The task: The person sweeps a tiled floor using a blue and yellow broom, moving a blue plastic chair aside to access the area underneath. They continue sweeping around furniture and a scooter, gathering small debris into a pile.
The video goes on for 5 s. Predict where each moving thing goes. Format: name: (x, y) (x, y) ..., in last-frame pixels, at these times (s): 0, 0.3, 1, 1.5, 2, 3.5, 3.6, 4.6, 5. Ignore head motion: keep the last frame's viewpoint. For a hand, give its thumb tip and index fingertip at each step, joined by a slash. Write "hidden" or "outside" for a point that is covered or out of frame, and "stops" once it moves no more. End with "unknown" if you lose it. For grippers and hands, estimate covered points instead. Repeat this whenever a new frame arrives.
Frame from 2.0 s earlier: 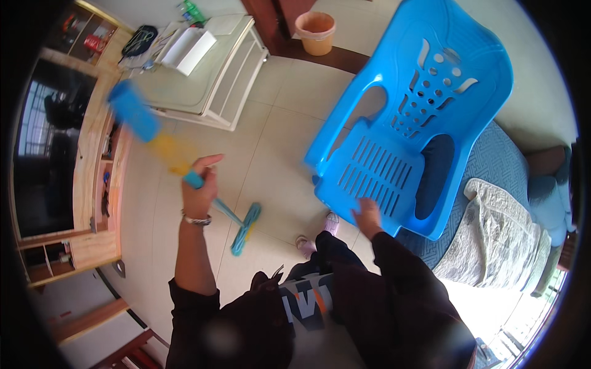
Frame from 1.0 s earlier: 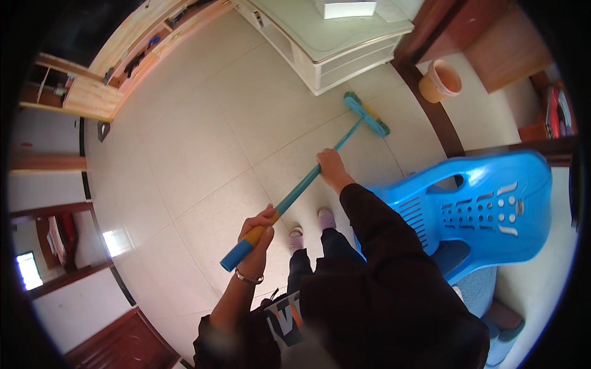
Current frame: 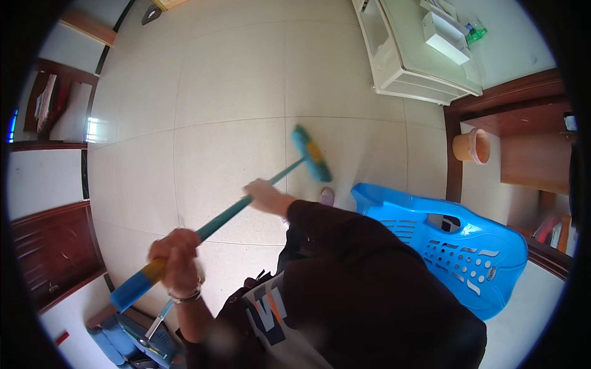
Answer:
blue and yellow broom: (242, 203) (198, 225) (384, 129) (391, 101) (354, 71) (309, 66) (308, 63) (266, 2) (299, 8)
left hand: (178, 248)/(176, 261) (148, 326)/(146, 316) (363, 142)/(363, 131) (395, 91)/(392, 81) (345, 37)/(335, 38) (282, 49)/(278, 51) (268, 42)/(269, 45) outside outside
right hand: (247, 199)/(252, 198) (208, 209)/(215, 205) (378, 134)/(385, 137) (382, 120)/(385, 120) (343, 96)/(351, 98) (309, 86)/(315, 86) (309, 83)/(313, 83) (268, 34)/(264, 31) (298, 36)/(301, 35)

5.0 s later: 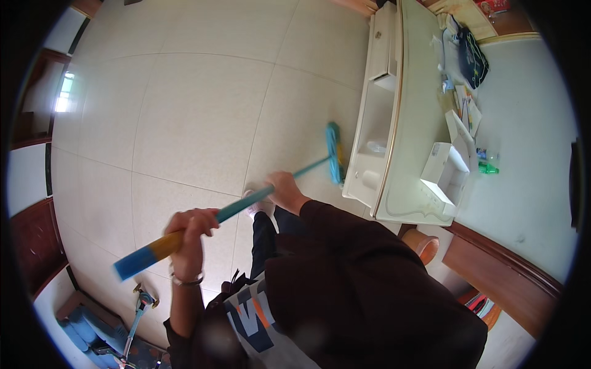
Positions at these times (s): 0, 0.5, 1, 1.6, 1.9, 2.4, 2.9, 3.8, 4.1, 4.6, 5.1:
blue and yellow broom: (259, 196) (196, 201) (190, 194) (230, 195) (188, 185) (216, 140) (292, 120) (265, 126) (254, 112) (194, 128) (260, 135)
white plastic piece: (377, 147) (377, 147) (377, 147) (377, 147) (377, 147) (377, 147) (377, 147) (377, 147) (377, 147) (243, 93) (181, 104)
left hand: (184, 224)/(189, 239) (118, 304)/(127, 299) (105, 252)/(117, 254) (187, 202)/(191, 209) (116, 222)/(129, 234) (97, 176)/(114, 194) (226, 104)/(230, 119) (168, 133)/(180, 155) (164, 133)/(175, 147) (105, 158)/(124, 172) (192, 135)/(204, 144)
right hand: (257, 191)/(261, 190) (207, 190)/(208, 189) (208, 188)/(208, 187) (243, 190)/(249, 188) (203, 185)/(205, 179) (232, 146)/(228, 139) (305, 127)/(313, 129) (275, 131)/(280, 131) (261, 117)/(265, 118) (205, 138)/(205, 138) (268, 142)/(271, 141)

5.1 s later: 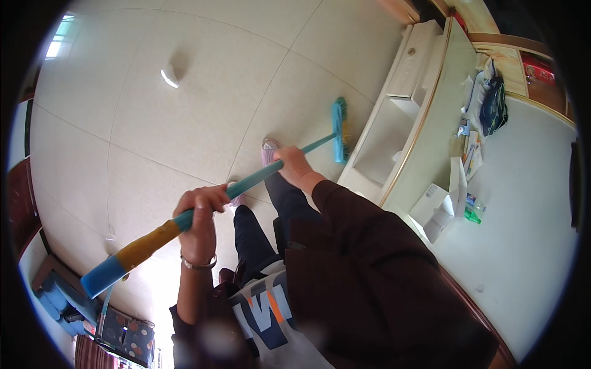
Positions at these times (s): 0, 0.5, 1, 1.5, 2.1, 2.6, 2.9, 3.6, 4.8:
blue and yellow broom: (266, 172) (222, 149) (229, 99) (260, 67) (271, 39) (316, 68) (350, 109) (321, 45) (165, 3)
white plastic piece: (397, 157) (397, 157) (397, 157) (397, 157) (397, 157) (397, 157) (397, 157) (297, 47) (198, 15)
left hand: (188, 199)/(203, 207) (79, 262)/(111, 263) (76, 118)/(100, 157) (191, 2)/(182, 24) outside (255, 17)/(259, 27) (329, 72)/(331, 81) outside unknown
right hand: (268, 161)/(272, 161) (222, 144)/(225, 144) (233, 111)/(230, 106) (265, 85)/(267, 87) (268, 57)/(274, 57) (321, 86)/(327, 92) (363, 125)/(366, 127) (320, 75)/(327, 78) (169, 44)/(169, 41)

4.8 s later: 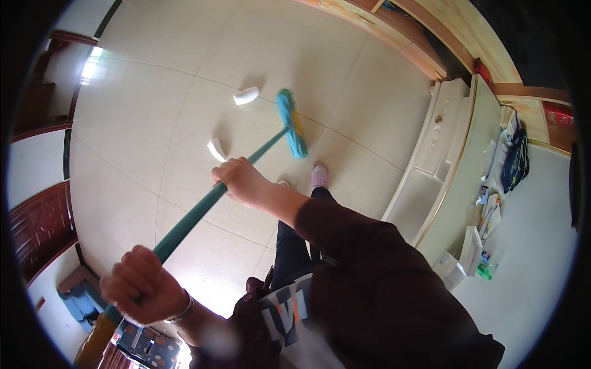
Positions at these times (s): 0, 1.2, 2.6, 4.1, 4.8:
blue and yellow broom: (216, 193) (273, 194) (329, 79) (333, 85) (350, 30)
left hand: (109, 299)/(137, 307) (192, 211)/(200, 224) outside/(251, 25) (289, 41)/(290, 51) outside
right hand: (221, 187)/(221, 186) (287, 185)/(287, 185) (309, 98)/(309, 97) (330, 102)/(332, 104) (347, 53)/(350, 54)

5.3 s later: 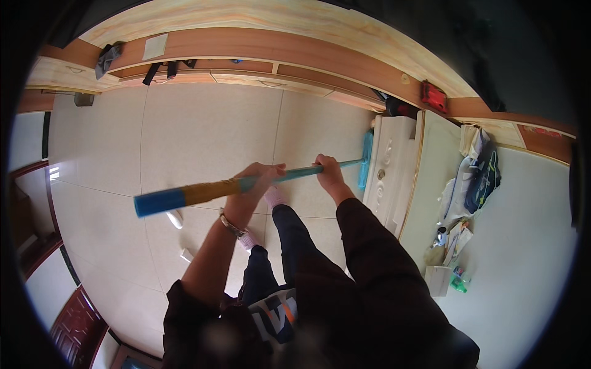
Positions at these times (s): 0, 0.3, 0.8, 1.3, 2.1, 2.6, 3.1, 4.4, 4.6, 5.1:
blue and yellow broom: (300, 173) (264, 155) (216, 218) (155, 281) (171, 321) (175, 329) (150, 349) (110, 259) (112, 254) (70, 255)
left hand: (270, 172)/(274, 175) (198, 174)/(204, 180) (161, 289)/(172, 294) (131, 359)/(147, 361) (152, 363)/(160, 365) outside outside (88, 305)/(92, 305) (82, 290)/(87, 291) unknown
right hand: (314, 163)/(317, 165) (271, 150)/(273, 151) (231, 199)/(237, 192) (168, 258)/(169, 256) (184, 291)/(184, 291) (188, 300)/(189, 297) (157, 324)/(157, 321) (134, 237)/(134, 235) (140, 230)/(139, 229) (97, 241)/(96, 237)

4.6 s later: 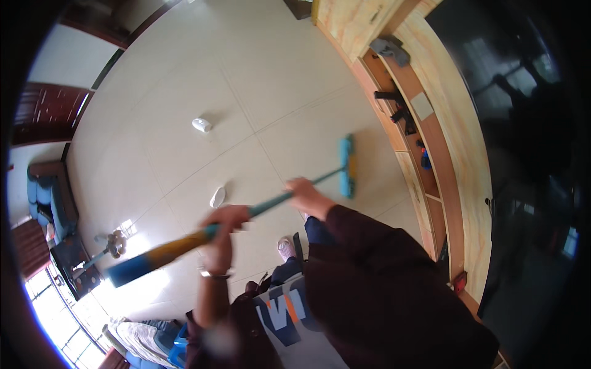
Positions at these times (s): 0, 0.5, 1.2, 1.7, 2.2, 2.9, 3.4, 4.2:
blue and yellow broom: (275, 201) (277, 176) (221, 103) (204, 122) (207, 77) (243, 15) (173, 25) (176, 27)
left hand: (230, 214)/(239, 223) (193, 221)/(205, 225) (153, 103)/(152, 126) (142, 109)/(144, 125) (134, 67)/(137, 81) outside outside/(126, 8) (130, 19)/(133, 28)
right hand: (289, 195)/(289, 193) (271, 171)/(276, 169) (230, 112)/(236, 113) (225, 134)/(228, 133) (233, 94)/(235, 92) (260, 37)/(262, 36) (186, 55)/(186, 53) (197, 44)/(201, 41)

